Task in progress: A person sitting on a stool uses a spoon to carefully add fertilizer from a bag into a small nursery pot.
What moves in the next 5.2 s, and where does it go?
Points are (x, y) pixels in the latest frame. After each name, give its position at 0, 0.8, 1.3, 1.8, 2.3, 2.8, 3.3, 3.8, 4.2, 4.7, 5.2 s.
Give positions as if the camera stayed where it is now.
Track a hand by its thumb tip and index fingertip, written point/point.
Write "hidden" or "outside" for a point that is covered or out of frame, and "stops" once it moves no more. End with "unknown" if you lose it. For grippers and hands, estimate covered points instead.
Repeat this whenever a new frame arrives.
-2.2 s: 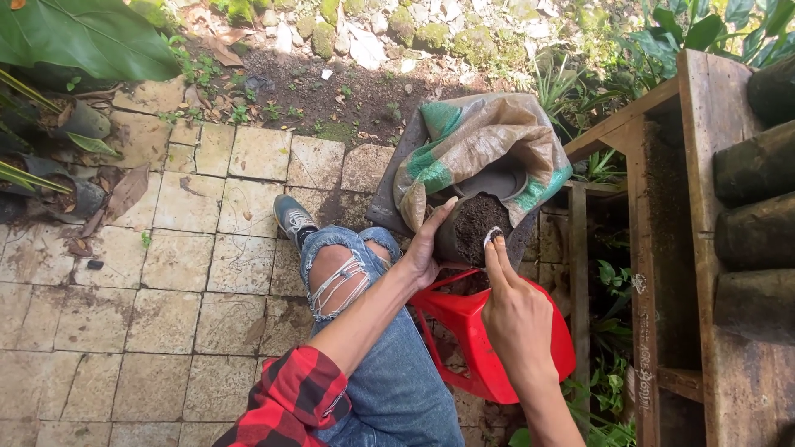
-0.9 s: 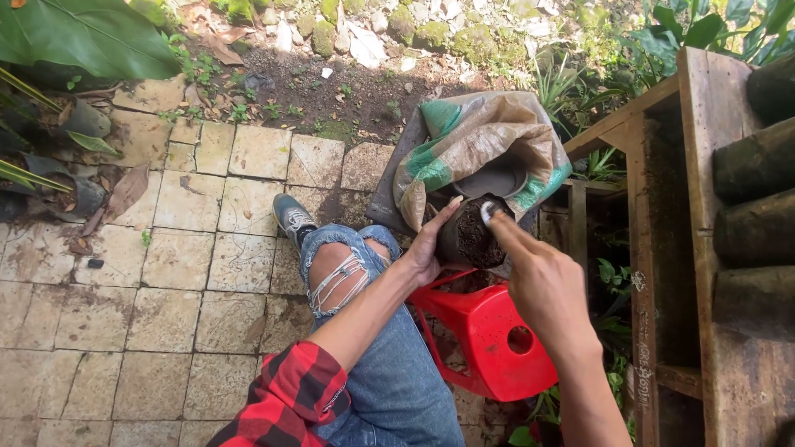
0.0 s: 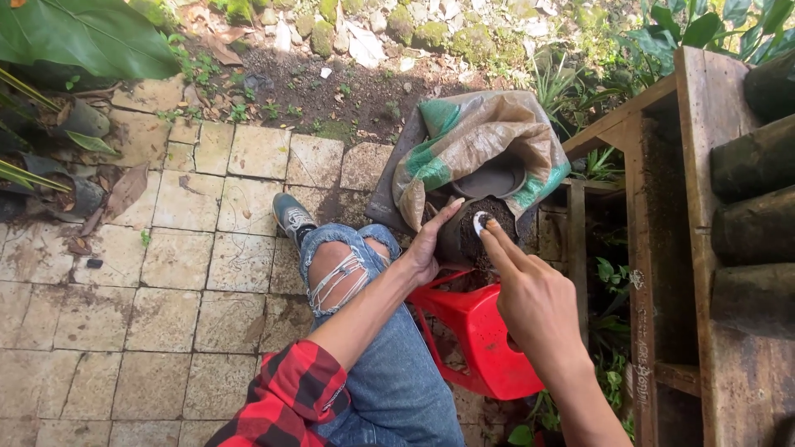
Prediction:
white plastic spoon: (482, 225) (509, 211) (496, 230) (476, 241) (491, 227) (477, 222) (488, 201) (477, 207) (495, 194) (507, 207) (506, 224)
left hand: (459, 198)/(471, 215) (457, 196)/(467, 214) (454, 201)/(469, 207) (454, 202)/(475, 214) (451, 202)/(455, 202) (455, 202)/(465, 214) (455, 200)/(468, 217) stops
right hand: (522, 281)/(486, 236) (532, 257)/(506, 220) (527, 280)/(499, 236) (515, 298)/(478, 247) (529, 278)/(492, 236) (515, 267)/(480, 229) (528, 249)/(491, 211) (527, 252)/(481, 217) (535, 244)/(494, 203) (538, 255)/(505, 214) (533, 271)/(505, 232)

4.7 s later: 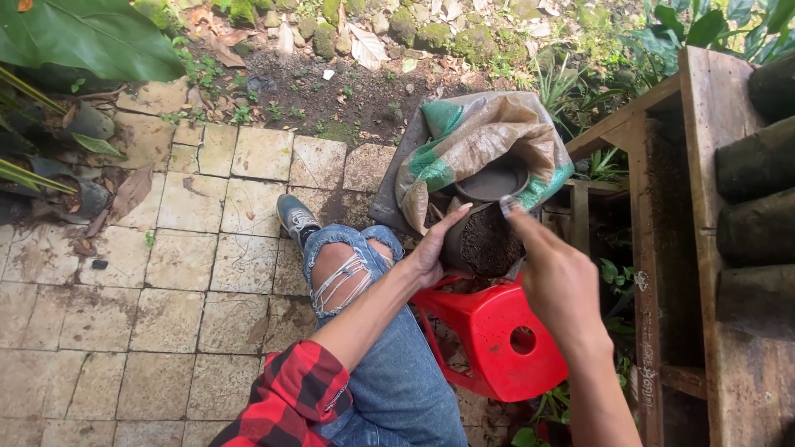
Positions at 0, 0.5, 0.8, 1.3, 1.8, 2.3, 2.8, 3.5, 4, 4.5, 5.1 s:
white plastic spoon: (511, 207) (510, 224) (509, 226) (534, 235) (530, 238) (502, 246) (492, 253) (494, 246) (479, 246) (466, 245) (464, 234)
black soil-filled nursery pot: (482, 240) (478, 238) (476, 239) (479, 235) stops
left hand: (468, 204)/(475, 223) (468, 201)/(471, 220) (466, 203)/(470, 221) (460, 205)/(478, 216) (457, 202)/(476, 213) (456, 202)/(471, 213) (456, 203)/(471, 213) (447, 200)/(471, 210) (447, 203)/(471, 208) (448, 201)/(465, 204) (451, 201)/(464, 208)
right hand: (542, 255)/(508, 214) (537, 271)/(509, 232) (531, 275)/(506, 235) (551, 283)/(533, 240) (544, 290)/(530, 246) (510, 290)/(501, 254) (505, 304)/(490, 259) (501, 288)/(493, 255) (484, 294)/(476, 255) (474, 306)/(462, 252) (485, 295)/(464, 243)

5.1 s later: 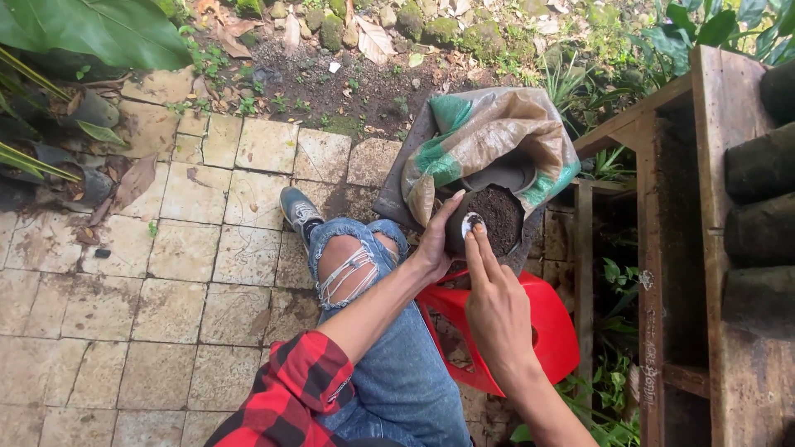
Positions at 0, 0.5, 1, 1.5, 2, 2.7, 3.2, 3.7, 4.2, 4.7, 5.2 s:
white plastic spoon: (473, 227) (490, 206) (488, 191) (496, 197) (525, 204) (520, 215) (517, 233) (533, 238) (516, 244) (498, 246) (501, 242)
left hand: (460, 195)/(472, 202) (466, 195)/(473, 194) (470, 199)/(476, 205) (474, 200)/(482, 215) (468, 192)/(484, 211) (475, 197)/(488, 218) (470, 199)/(493, 214) (467, 198)/(486, 210) (466, 198)/(482, 207) (466, 197)/(479, 203) (470, 201)/(483, 212)
right hand: (493, 289)/(473, 236) (534, 257)/(492, 221) (538, 235)/(495, 203) (552, 228)/(500, 204) (568, 249)/(530, 212) (564, 252)/(524, 224) (536, 279)/(518, 241) (543, 286)/(538, 249) (520, 288)/(515, 253) (510, 301)/(498, 253) (525, 301)/(506, 253)

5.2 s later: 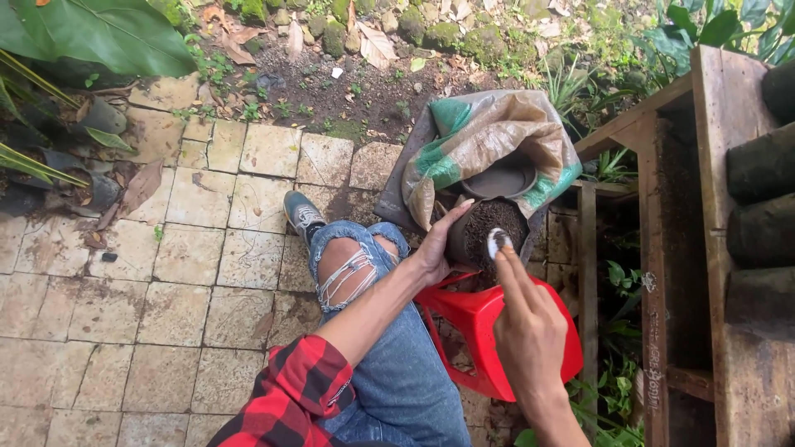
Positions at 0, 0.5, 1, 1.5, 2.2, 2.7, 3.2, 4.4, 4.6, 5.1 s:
white plastic spoon: (498, 243) (492, 238) (496, 225) (508, 225) (504, 246) (498, 236) (504, 225) (492, 220) (529, 210) (520, 235)
right hand: (523, 302)/(503, 254) (533, 293)/(500, 247) (543, 270)/(503, 240) (544, 265)/(509, 238) (533, 301)/(507, 255) (534, 293)/(502, 244) (542, 274)/(509, 238) (532, 264)/(497, 231) (567, 259)/(532, 222) (557, 286)/(522, 242)

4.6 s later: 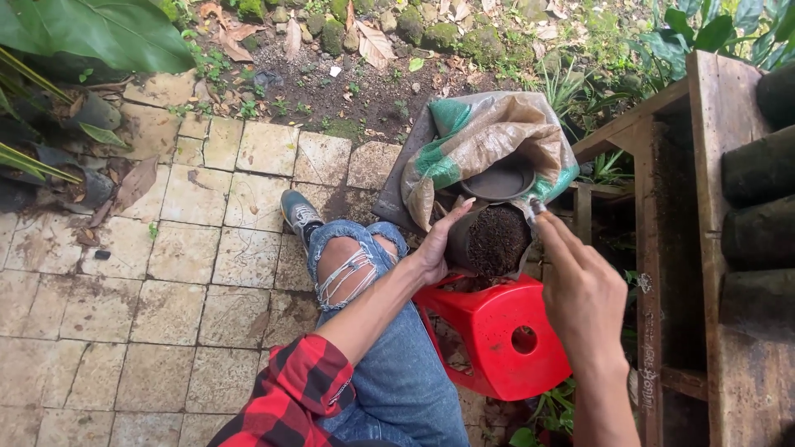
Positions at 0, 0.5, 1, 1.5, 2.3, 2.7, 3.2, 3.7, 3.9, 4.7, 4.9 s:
white plastic spoon: (534, 211) (524, 236) (498, 252) (504, 243) (496, 224) (505, 226) (529, 223) (507, 239) (500, 237) (524, 221) (501, 232)
right hand: (571, 260)/(537, 223) (560, 287)/(526, 243) (536, 312)/(502, 261) (537, 296)/(506, 255) (534, 276)/(501, 235) (540, 277)/(506, 239) (565, 288)/(533, 232) (546, 292)/(508, 247) (533, 296)/(505, 245) (554, 272)/(526, 234) (540, 279)/(504, 243)

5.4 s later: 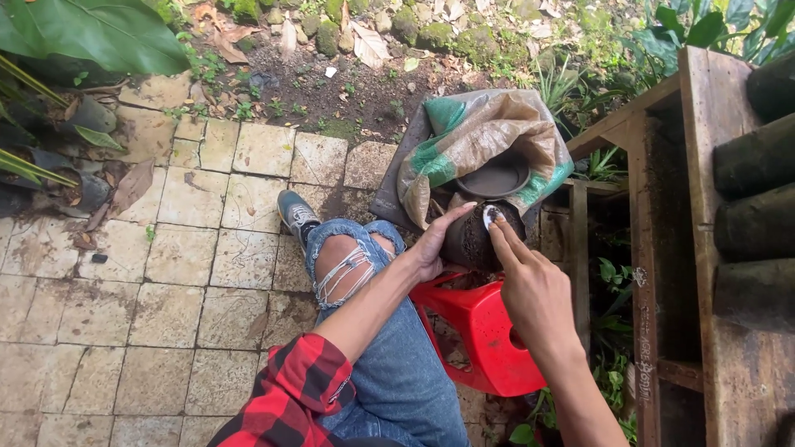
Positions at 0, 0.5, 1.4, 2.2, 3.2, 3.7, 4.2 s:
white plastic spoon: (493, 219) (494, 211) (516, 235) (478, 235) (516, 225) (718, 416) hidden
right hand: (523, 269)/(495, 231) (530, 261)/(497, 226) (540, 294)/(507, 247) (523, 291)/(485, 243) (545, 276)/(519, 236) outside/(711, 417) unknown

